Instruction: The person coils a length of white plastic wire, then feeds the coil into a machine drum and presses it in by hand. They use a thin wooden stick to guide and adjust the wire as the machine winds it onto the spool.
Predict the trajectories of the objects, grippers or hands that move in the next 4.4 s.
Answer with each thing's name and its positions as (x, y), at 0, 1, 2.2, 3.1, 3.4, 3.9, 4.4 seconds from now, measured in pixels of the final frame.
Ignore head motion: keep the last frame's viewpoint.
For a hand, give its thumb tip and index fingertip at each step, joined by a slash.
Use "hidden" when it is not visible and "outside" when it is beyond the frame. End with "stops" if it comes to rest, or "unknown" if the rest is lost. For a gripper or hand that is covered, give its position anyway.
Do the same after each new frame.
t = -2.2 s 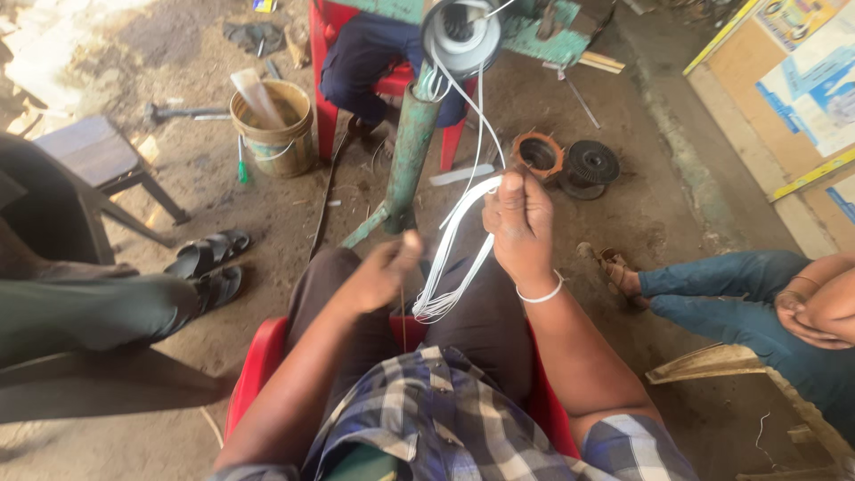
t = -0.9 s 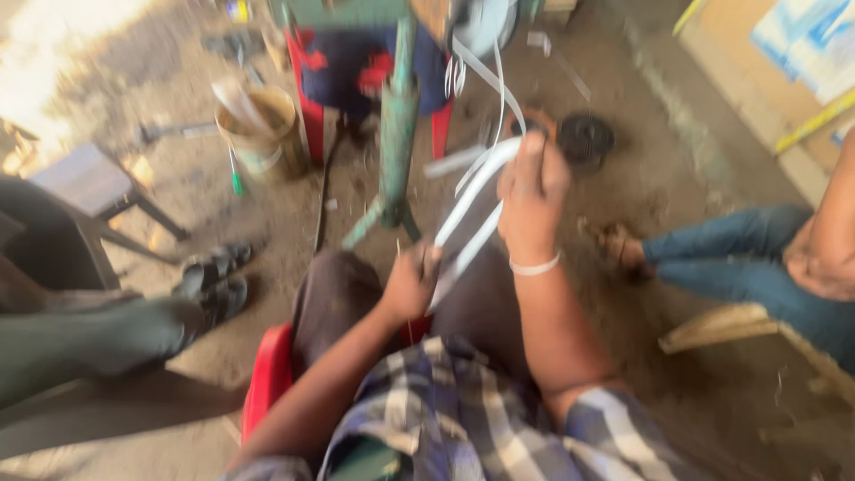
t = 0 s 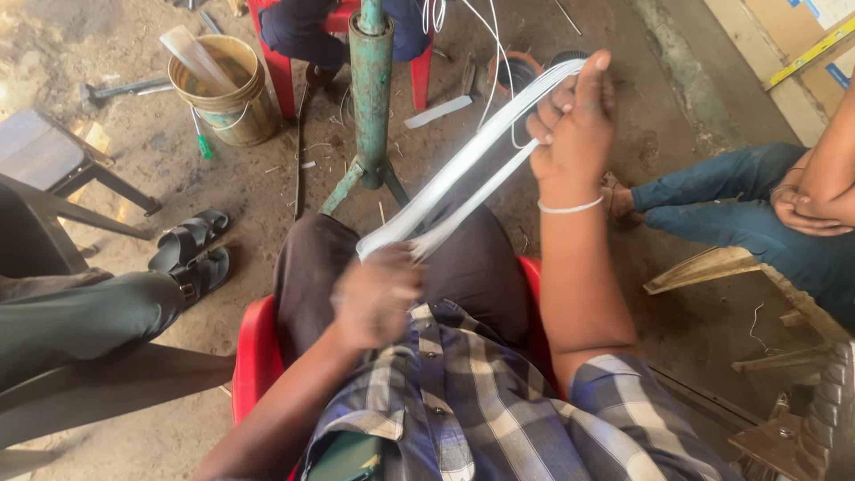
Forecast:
coil of white wire: (470, 166) (437, 166) (447, 223) (459, 180) (472, 175) (505, 166) (455, 204)
left hand: (416, 286)/(423, 287) (423, 215)/(419, 222) (461, 179)/(487, 198) (447, 177)/(441, 195) (421, 217)/(422, 228) (397, 260)/(415, 260) (433, 206)/(432, 145)
right hand: (611, 58)/(577, 91) (552, 76)/(528, 96) (506, 146)/(486, 152) (530, 103)/(512, 123) (564, 84)/(549, 105) (648, 17)/(632, 49) (510, 142)/(491, 147)

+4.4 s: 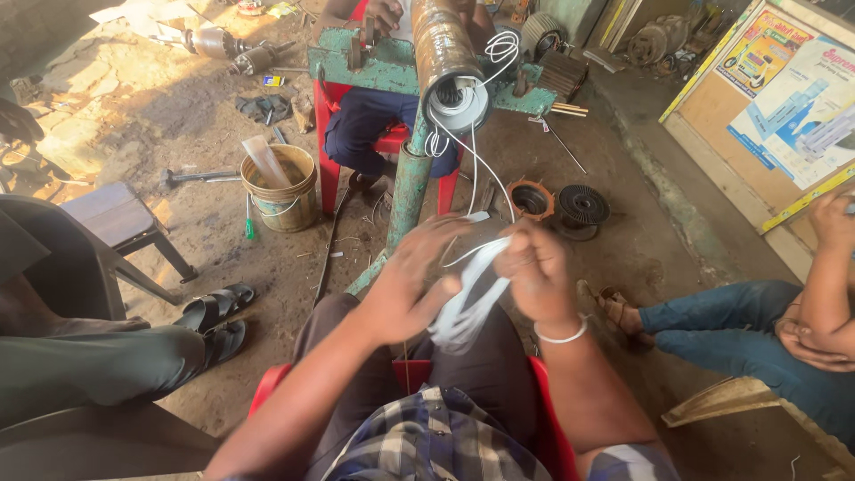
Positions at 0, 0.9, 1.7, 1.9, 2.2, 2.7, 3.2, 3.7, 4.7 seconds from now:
coil of white wire: (473, 291) (490, 278) (468, 293) (469, 295) (468, 297) (466, 299) (463, 305) (470, 306) (487, 281)
left hand: (456, 285)/(459, 236) (460, 207)/(461, 181) (451, 115)/(456, 107) (442, 114)/(442, 108) (439, 114)/(440, 111) (435, 121)/(440, 114) (444, 122)/(442, 126) (451, 118)/(450, 117) (496, 262)/(493, 244)
right hand: (524, 242)/(507, 246) (535, 256)/(519, 246) (487, 279)/(480, 275) (486, 280)/(480, 278) (488, 281)/(481, 279) (487, 280)/(479, 280) (478, 286)/(474, 284) (489, 289)/(485, 284) (543, 231)/(524, 227)

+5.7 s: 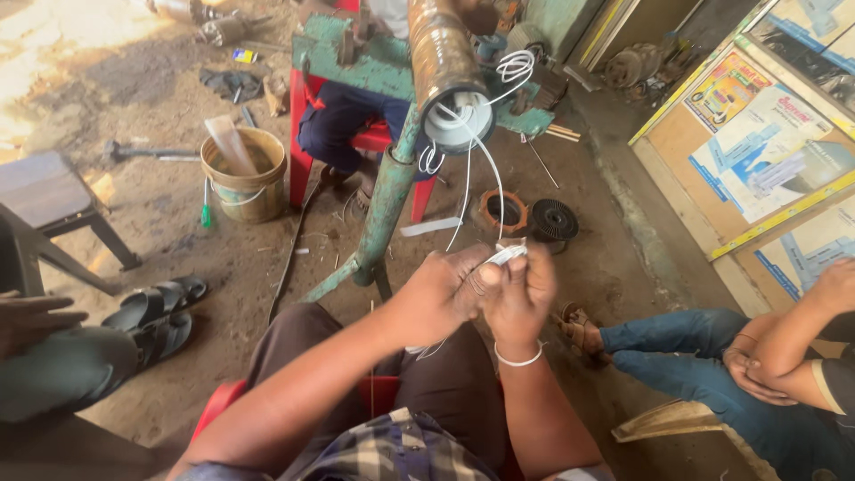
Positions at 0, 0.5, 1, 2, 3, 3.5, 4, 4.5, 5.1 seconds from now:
coil of white wire: (484, 273) (493, 250) (479, 290) (437, 326) (434, 313) (428, 338) (450, 349) (441, 335) (454, 319)
left hand: (499, 267)/(490, 284) (498, 259)/(504, 249) (492, 252)/(498, 266) (471, 275)/(472, 307) (461, 278)/(464, 288) (464, 292)/(474, 317) (482, 300)/(490, 328) (483, 297)/(485, 293) (480, 272)/(481, 279)
right hand: (514, 260)/(501, 250) (518, 246)/(520, 236) (526, 261)/(514, 248) (505, 270)/(480, 259) (486, 279)/(483, 265) (488, 302)/(471, 295) (509, 304)/(503, 299) (502, 287)/(491, 280) (516, 281)/(494, 282)

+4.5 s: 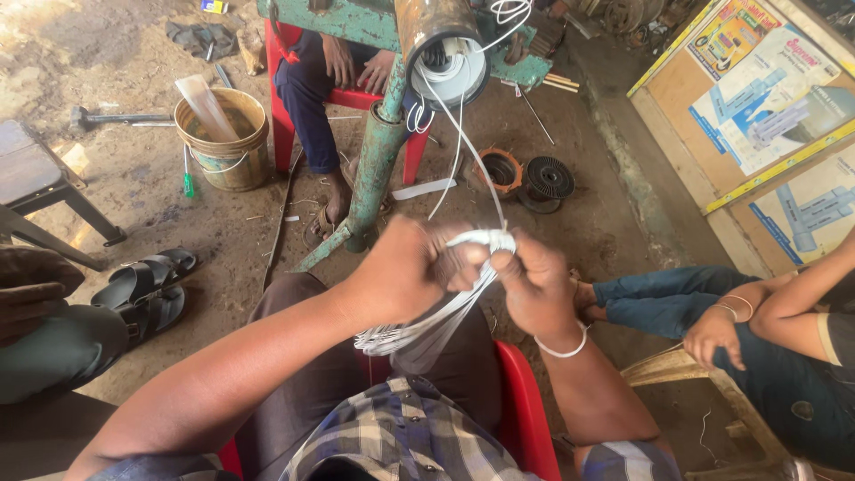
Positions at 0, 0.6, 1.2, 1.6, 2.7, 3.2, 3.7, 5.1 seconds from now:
coil of white wire: (438, 305) (451, 289) (442, 298) (445, 302) (442, 294) (433, 295) (461, 284) (454, 297)
left hand: (480, 266)/(482, 261) (477, 241)/(478, 248) (482, 241)/(478, 245) (479, 251)/(474, 262) (472, 260)/(464, 265) (486, 238)/(471, 238) (472, 237)/(475, 239) (470, 249)/(477, 265)
right hand: (499, 254)/(488, 246) (514, 248)/(491, 249) (509, 251)/(484, 246) (502, 257)/(485, 251) (494, 256)/(480, 248) (497, 242)/(477, 228) (508, 242)/(495, 244) (489, 249)/(491, 253)

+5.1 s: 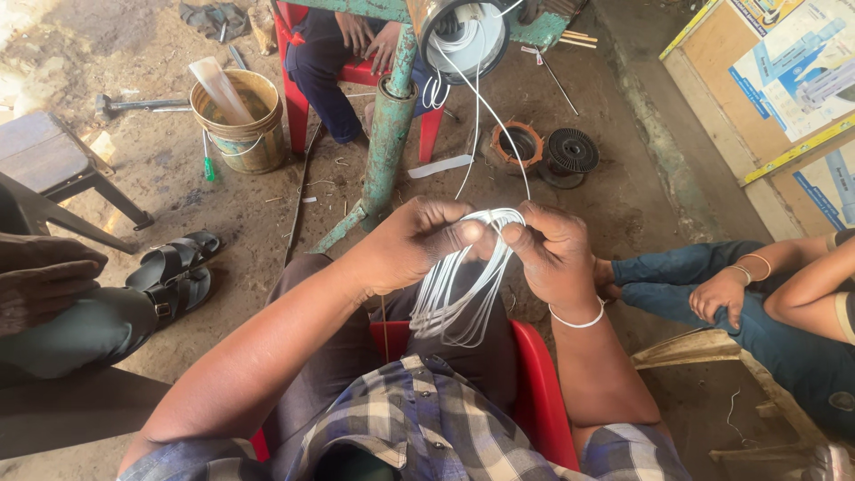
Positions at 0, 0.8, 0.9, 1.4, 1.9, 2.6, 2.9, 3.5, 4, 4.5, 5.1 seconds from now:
coil of white wire: (465, 278) (454, 275) (449, 285) (462, 261) (455, 264) (455, 257) (464, 224) (499, 261) (457, 210) (438, 195) (412, 195)
left hand: (480, 230)/(488, 245) (473, 233)/(487, 256) (479, 236)/(485, 260) (469, 221)/(464, 209) (464, 220)/(478, 230) (475, 198)/(475, 224) (456, 109)/(468, 148) (395, 178)/(433, 119) (438, 117)/(423, 60) (401, 89)/(401, 53) (382, 72)/(370, 59)
right hand: (502, 229)/(504, 233) (503, 238)/(503, 239) (504, 239)/(499, 239) (509, 211)/(496, 214) (495, 221)/(493, 220) (513, 210)/(523, 176) (484, 217)/(484, 187) (481, 206)/(475, 159) (468, 127)/(469, 75) (451, 99)/(451, 51) (447, 103)/(444, 65)

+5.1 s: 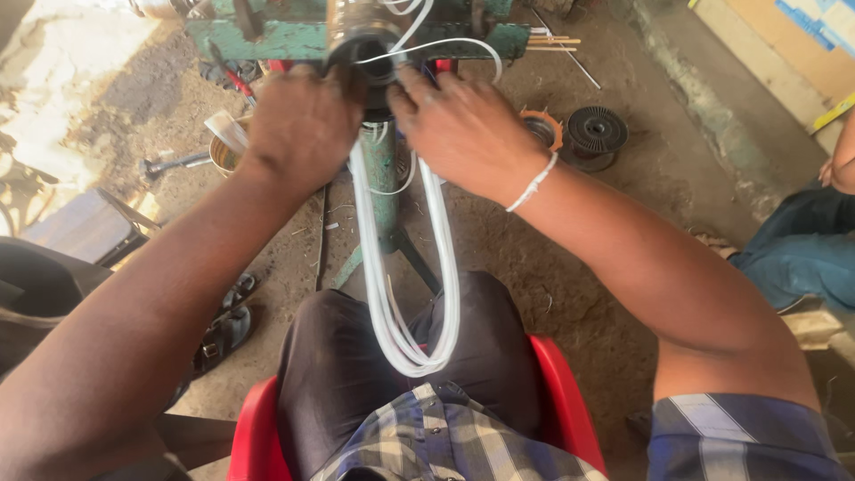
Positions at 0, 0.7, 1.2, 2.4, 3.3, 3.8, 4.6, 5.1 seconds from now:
coil of white wire: (403, 220) (479, 216) (478, 220) (426, 238) (435, 225) (472, 209) (505, 200) (518, 178)
left hand: (354, 105)/(341, 93) (421, 137)/(400, 113) (397, 144)/(403, 116) (362, 160)/(370, 109) (390, 149)/(369, 126) (395, 145)/(397, 128) (444, 135)/(432, 129) (438, 127)/(429, 121)
right hand: (419, 124)/(409, 87) (463, 110)/(460, 86) (462, 92)/(460, 70) (437, 131)/(422, 94) (453, 126)/(442, 92) (470, 104)/(460, 74) (490, 97)/(486, 73) (503, 98)/(485, 57)

